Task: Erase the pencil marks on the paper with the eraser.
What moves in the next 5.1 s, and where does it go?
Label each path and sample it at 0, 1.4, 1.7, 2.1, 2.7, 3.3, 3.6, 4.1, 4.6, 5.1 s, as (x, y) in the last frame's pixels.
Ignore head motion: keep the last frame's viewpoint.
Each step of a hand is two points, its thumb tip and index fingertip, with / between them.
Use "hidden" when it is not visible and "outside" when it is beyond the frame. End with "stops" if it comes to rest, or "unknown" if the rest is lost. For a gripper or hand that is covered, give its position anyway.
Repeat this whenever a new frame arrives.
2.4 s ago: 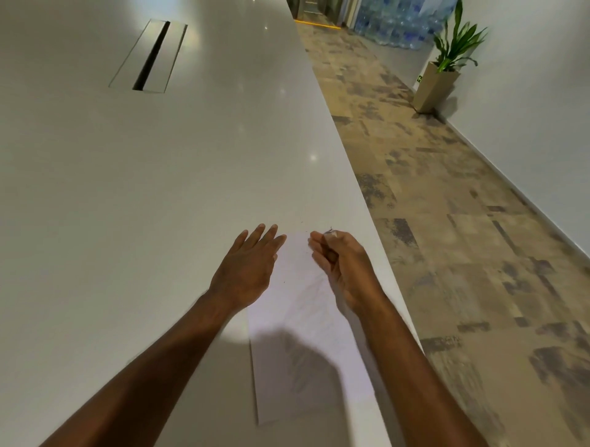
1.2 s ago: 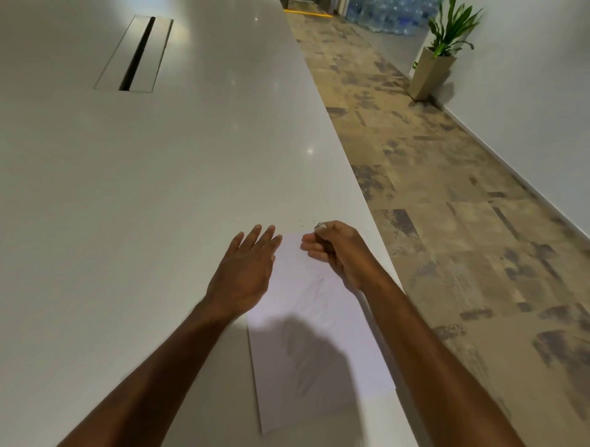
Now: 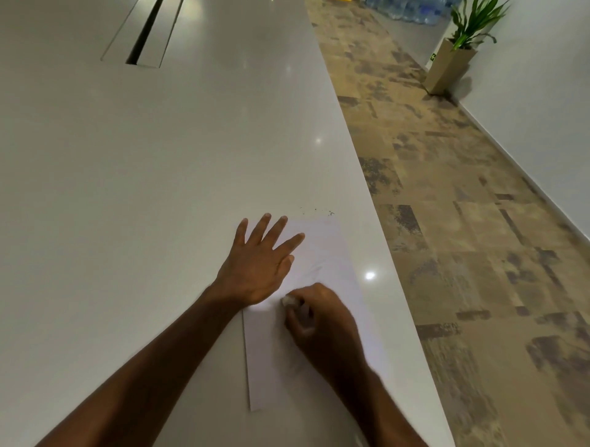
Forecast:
small white eraser: (289, 301) (310, 276) (328, 259) (333, 257) (308, 288) (304, 286) (323, 268) (285, 306) (301, 299) (334, 265)
right hand: (294, 297)/(295, 295) (299, 285)/(297, 289) (328, 251)/(327, 259) (334, 250)/(332, 259) (309, 285)/(312, 298) (305, 284)/(305, 292) (316, 270)/(316, 277) (284, 310)/(285, 316) (314, 284)/(317, 295) (334, 260)/(334, 271)

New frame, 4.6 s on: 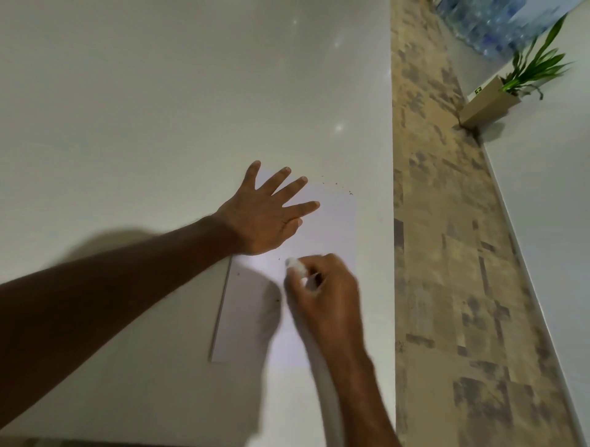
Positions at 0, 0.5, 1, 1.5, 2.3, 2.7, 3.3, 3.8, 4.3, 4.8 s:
small white eraser: (296, 267) (341, 245) (283, 263) (307, 263) (330, 254) (339, 257) (282, 282) (334, 260) (311, 266) (254, 294)
right hand: (315, 257)/(314, 269) (344, 240)/(340, 252) (281, 267)/(283, 277) (308, 263)/(306, 269) (330, 250)/(326, 260) (339, 252)/(335, 262) (284, 285)/(284, 291) (338, 256)/(334, 266) (314, 264)/(311, 276) (268, 286)/(270, 294)

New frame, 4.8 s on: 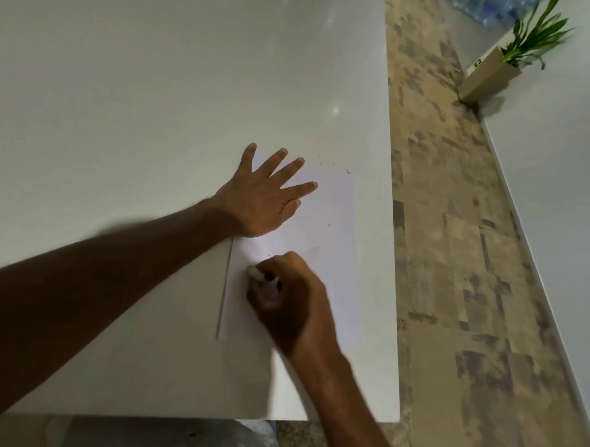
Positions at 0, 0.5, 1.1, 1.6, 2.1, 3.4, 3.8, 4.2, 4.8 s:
small white eraser: (256, 274) (325, 233) (307, 241) (360, 200) (364, 182) (342, 262) (329, 269) (278, 281) (331, 247)
left hand: (299, 196)/(316, 174) (300, 195)/(318, 171) (299, 194)/(316, 172) (292, 188)/(306, 165) (292, 190)/(301, 168) (292, 195)/(298, 173) (291, 221)/(301, 203) (292, 223)/(307, 200) (296, 222)/(311, 197)
right hand: (269, 266)/(272, 273) (325, 229)/(324, 237) (302, 243)/(298, 247) (344, 213)/(335, 211) (356, 186)/(348, 186) (339, 263)/(337, 267) (329, 270)/(329, 266) (288, 275)/(290, 281) (317, 251)/(316, 261)

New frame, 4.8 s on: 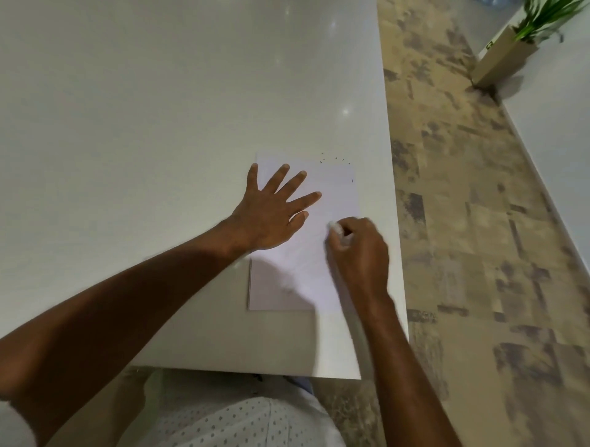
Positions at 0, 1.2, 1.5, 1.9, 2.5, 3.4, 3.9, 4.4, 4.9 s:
small white eraser: (336, 229) (283, 259) (297, 240) (309, 242) (343, 227) (330, 233) (284, 273) (307, 249) (333, 218)
right hand: (324, 233)/(324, 242) (285, 258)/(287, 263) (297, 239)/(299, 243) (307, 241)/(309, 249) (343, 221)/(340, 233) (319, 240)/(321, 246) (284, 279)/(287, 282) (316, 241)/(318, 245) (335, 213)/(334, 221)

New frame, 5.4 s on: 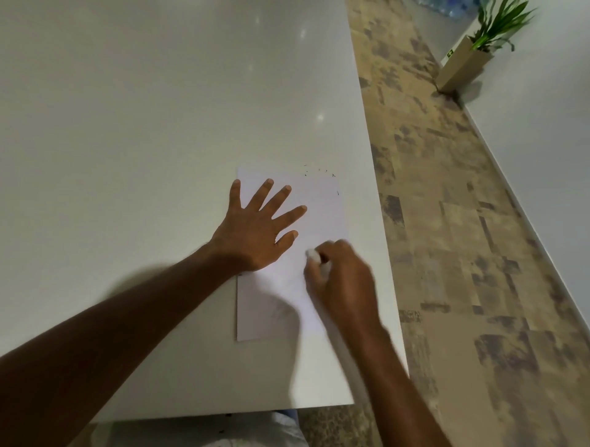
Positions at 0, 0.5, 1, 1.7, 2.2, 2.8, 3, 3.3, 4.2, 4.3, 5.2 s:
small white eraser: (313, 256) (305, 265) (244, 308) (295, 261) (295, 248) (288, 246) (332, 213) (316, 260) (328, 170) (332, 147) (317, 274)
left hand: (295, 228)/(303, 197) (295, 229)/(303, 200) (291, 227)/(299, 203) (278, 212)/(292, 192) (259, 210)/(288, 186) (262, 209)/(286, 187) (260, 209)/(287, 191) (271, 206)/(289, 187) (291, 223)/(297, 200) stops
right hand: (309, 260)/(311, 270) (303, 265)/(304, 267) (240, 311)/(236, 298) (296, 259)/(296, 242) (287, 253)/(292, 226) (294, 237)/(292, 216) (330, 216)/(329, 202) (314, 261)/(316, 236) (326, 167)/(320, 170) (330, 146)/(322, 148) (315, 280)/(313, 269)

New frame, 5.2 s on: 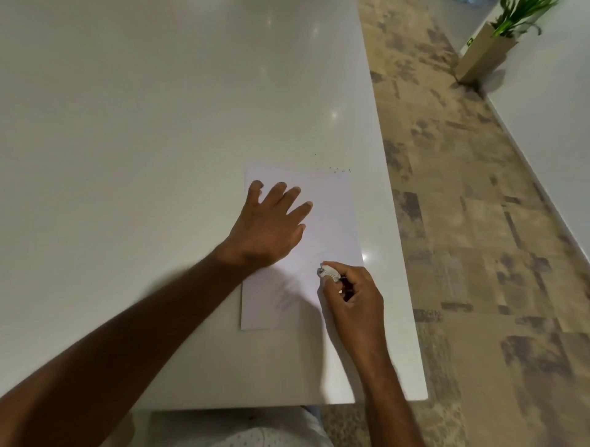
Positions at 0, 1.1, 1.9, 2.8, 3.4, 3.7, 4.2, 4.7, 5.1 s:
small white eraser: (328, 273) (285, 293) (289, 288) (325, 246) (288, 294) (295, 290) (319, 271) (337, 246) (326, 251)
right hand: (326, 279)/(324, 267) (286, 294)/(289, 294) (289, 291)/(294, 293) (316, 248)/(320, 253) (297, 283)/(304, 284) (292, 292)/(299, 297) (327, 261)/(332, 267) (336, 241)/(339, 247) (327, 247)/(329, 252)

